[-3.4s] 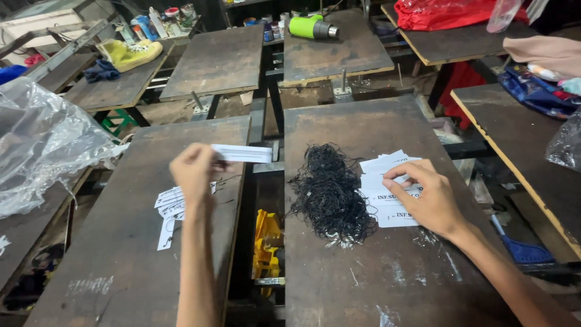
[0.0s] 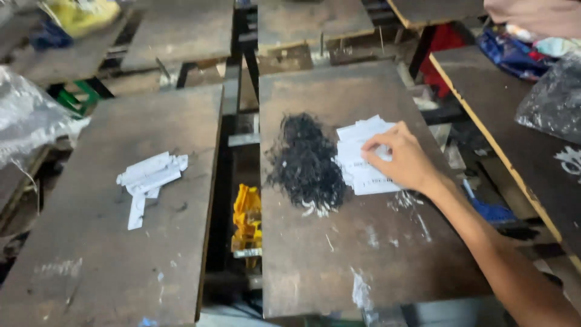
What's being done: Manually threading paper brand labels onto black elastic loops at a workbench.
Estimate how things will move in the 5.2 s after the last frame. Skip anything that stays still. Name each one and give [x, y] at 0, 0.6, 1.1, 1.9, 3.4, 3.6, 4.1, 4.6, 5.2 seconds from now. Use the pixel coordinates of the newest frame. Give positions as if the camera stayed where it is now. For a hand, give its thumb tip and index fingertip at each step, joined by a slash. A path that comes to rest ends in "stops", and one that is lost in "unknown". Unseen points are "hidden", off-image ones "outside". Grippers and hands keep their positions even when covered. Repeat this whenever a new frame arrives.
white paper brand label: hidden hidden [370, 183] [351, 173] [346, 177] [345, 182] [340, 191] stops
black elastic loop: hidden hidden hidden [316, 212] [313, 175] [314, 180] [314, 187] stops
left hand: outside [304, 182]/[310, 184] [303, 168]/[308, 165] [310, 218]/[309, 216] [308, 182]/[308, 169] [313, 182]/[313, 175] [318, 186]/[320, 188] [317, 187]/[310, 173] [317, 189]/[314, 172]
right hand: [368, 154]/[363, 149] [366, 164]/[362, 161] [378, 183]/[375, 176] [346, 174]/[347, 166] [337, 180]/[338, 170] [334, 184]/[334, 172] [327, 189]/[322, 182] [333, 185]/[334, 175] [331, 184]/[332, 178]

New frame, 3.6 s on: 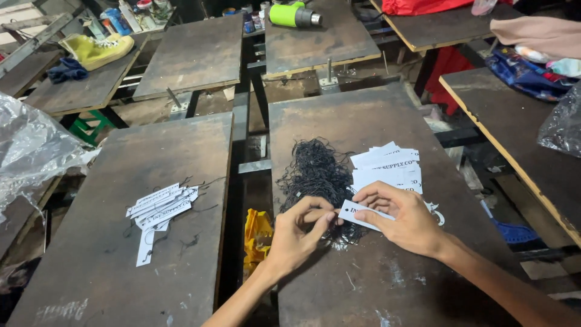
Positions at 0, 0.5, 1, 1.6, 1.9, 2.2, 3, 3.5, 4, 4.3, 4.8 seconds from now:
white paper brand label: [367, 216] [363, 226] [365, 223] [364, 223] [362, 223] [362, 223] [363, 221] [362, 217] [363, 219] [357, 213] [343, 194]
black elastic loop: [335, 215] [335, 223] [335, 224] [336, 222] [335, 223] [336, 222] [339, 220] [340, 218] [343, 220] [343, 215] [362, 182]
left hand: [334, 218]/[333, 210] [339, 222]/[341, 223] [337, 221]/[329, 206] [338, 224]/[333, 205] [340, 224]/[338, 216] [338, 223]/[343, 212] [334, 227]/[332, 202] [341, 223]/[341, 209] [347, 228]/[345, 214] [339, 223]/[338, 210] [319, 204]/[318, 193]
right hand: [356, 218]/[354, 205] [349, 225]/[342, 216] [354, 220]/[355, 209] [352, 219]/[352, 211] [351, 219]/[352, 210] [351, 219]/[351, 210] [352, 219]/[350, 212] [348, 220]/[345, 211] [345, 221]/[343, 217] [349, 218]/[351, 216] [400, 165]/[404, 166]

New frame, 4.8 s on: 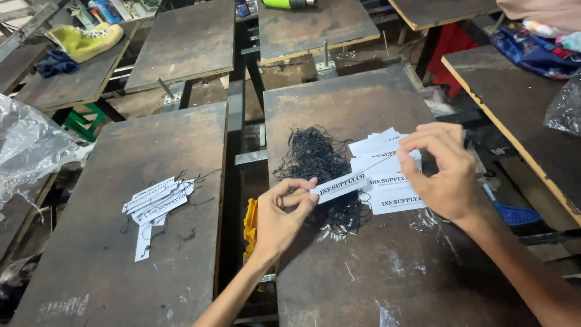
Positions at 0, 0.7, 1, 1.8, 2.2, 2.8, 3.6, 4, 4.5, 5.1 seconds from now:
white paper brand label: [340, 186] [297, 165] [224, 167] [154, 203] stops
black elastic loop: [360, 173] [305, 171] [218, 168] hidden hidden hidden hidden hidden hidden hidden
black elastic loop: hidden hidden hidden hidden hidden hidden [324, 236] [318, 230] [316, 205] [319, 204]
left hand: [316, 196]/[315, 186] [272, 168]/[272, 156] [192, 154]/[195, 139] [127, 197]/[132, 190] [164, 175]/[166, 171] [311, 250]/[315, 242] [318, 243]/[314, 240] [318, 236]/[310, 237] [316, 209]/[312, 206] [318, 209]/[326, 200]
right hand: [400, 154]/[404, 154] [388, 174]/[390, 175] [365, 190]/[370, 188] [372, 177]/[376, 179] [366, 195]/[365, 199] [375, 186]/[375, 186] [374, 189]/[372, 190] [365, 183]/[366, 187] [388, 209]/[388, 203] [389, 202]/[387, 203]

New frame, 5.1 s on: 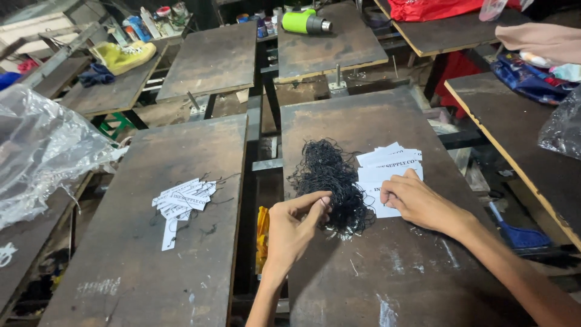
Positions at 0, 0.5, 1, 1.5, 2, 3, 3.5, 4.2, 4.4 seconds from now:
white paper brand label: [398, 209] [400, 208] [373, 209] [366, 206] [363, 204] [352, 191] [346, 194] [294, 186] [227, 187]
black elastic loop: [329, 199] [334, 197] [342, 208] [339, 207] [337, 205] [339, 180] [350, 167] [289, 188] [221, 191]
left hand: [327, 203]/[334, 196] [330, 204]/[337, 191] [340, 212]/[344, 202] [338, 212]/[344, 201] [335, 213]/[342, 204] [326, 193]/[328, 192] [316, 196]/[319, 196] [268, 197]/[270, 192] [212, 198]/[214, 196]
right hand: [390, 205]/[388, 206] [389, 201]/[388, 204] [359, 203]/[351, 201] [347, 202]/[344, 201] [344, 206]/[340, 205] [358, 178]/[355, 174] [387, 148]/[386, 146] [381, 185]/[377, 180] [384, 184]/[381, 179]

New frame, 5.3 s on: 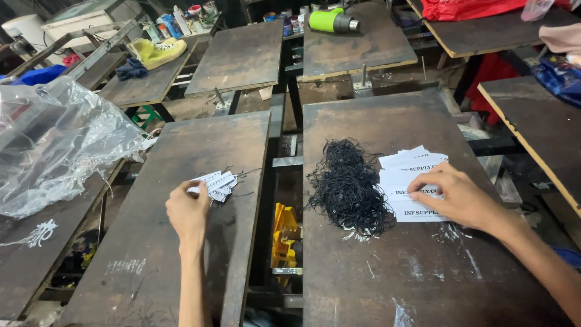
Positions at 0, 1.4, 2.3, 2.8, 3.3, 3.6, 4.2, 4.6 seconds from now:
black elastic loop: hidden [369, 215] [367, 206] [344, 207] [354, 212] [374, 217] [366, 211] [361, 216]
left hand: [203, 184]/[204, 186] [373, 221]/[370, 208] [348, 211]/[347, 202] [331, 209]/[326, 197] [320, 215]/[320, 211] [369, 220]/[365, 199] [370, 219]/[371, 203] [359, 219]/[341, 192]
right hand: [412, 198]/[407, 196] [371, 210]/[369, 209] [387, 210]/[380, 202] [364, 225]/[362, 224] [393, 209]/[389, 211] [378, 214]/[376, 201] [411, 218]/[410, 205] [422, 217]/[419, 208]

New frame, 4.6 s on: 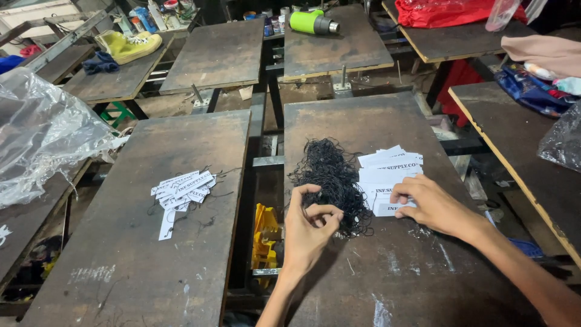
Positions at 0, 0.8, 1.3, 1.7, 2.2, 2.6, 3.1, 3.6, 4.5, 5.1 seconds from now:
white paper brand label: [398, 208] [394, 205] [367, 220] [370, 216] [366, 212] [356, 209] [343, 207] [273, 189] [185, 188] [184, 195]
black elastic loop: [341, 215] [342, 218] [340, 219] [344, 219] [345, 213] [348, 202] [362, 179] [268, 192] hidden hidden
left hand: [340, 219]/[322, 191] [342, 215]/[325, 196] [341, 217]/[325, 194] [342, 220]/[324, 196] [345, 217]/[344, 210] [333, 214]/[333, 208] [316, 213]/[316, 206] [251, 203]/[249, 193] [179, 196]/[178, 189] [289, 219]/[291, 211]
right hand: [399, 216]/[397, 207] [383, 206]/[377, 200] [358, 217]/[350, 213] [358, 215]/[351, 208] [352, 217]/[347, 213] [365, 203]/[364, 198] [406, 163]/[403, 153] [400, 181]/[396, 167] [372, 221]/[372, 221] [359, 234]/[364, 240]

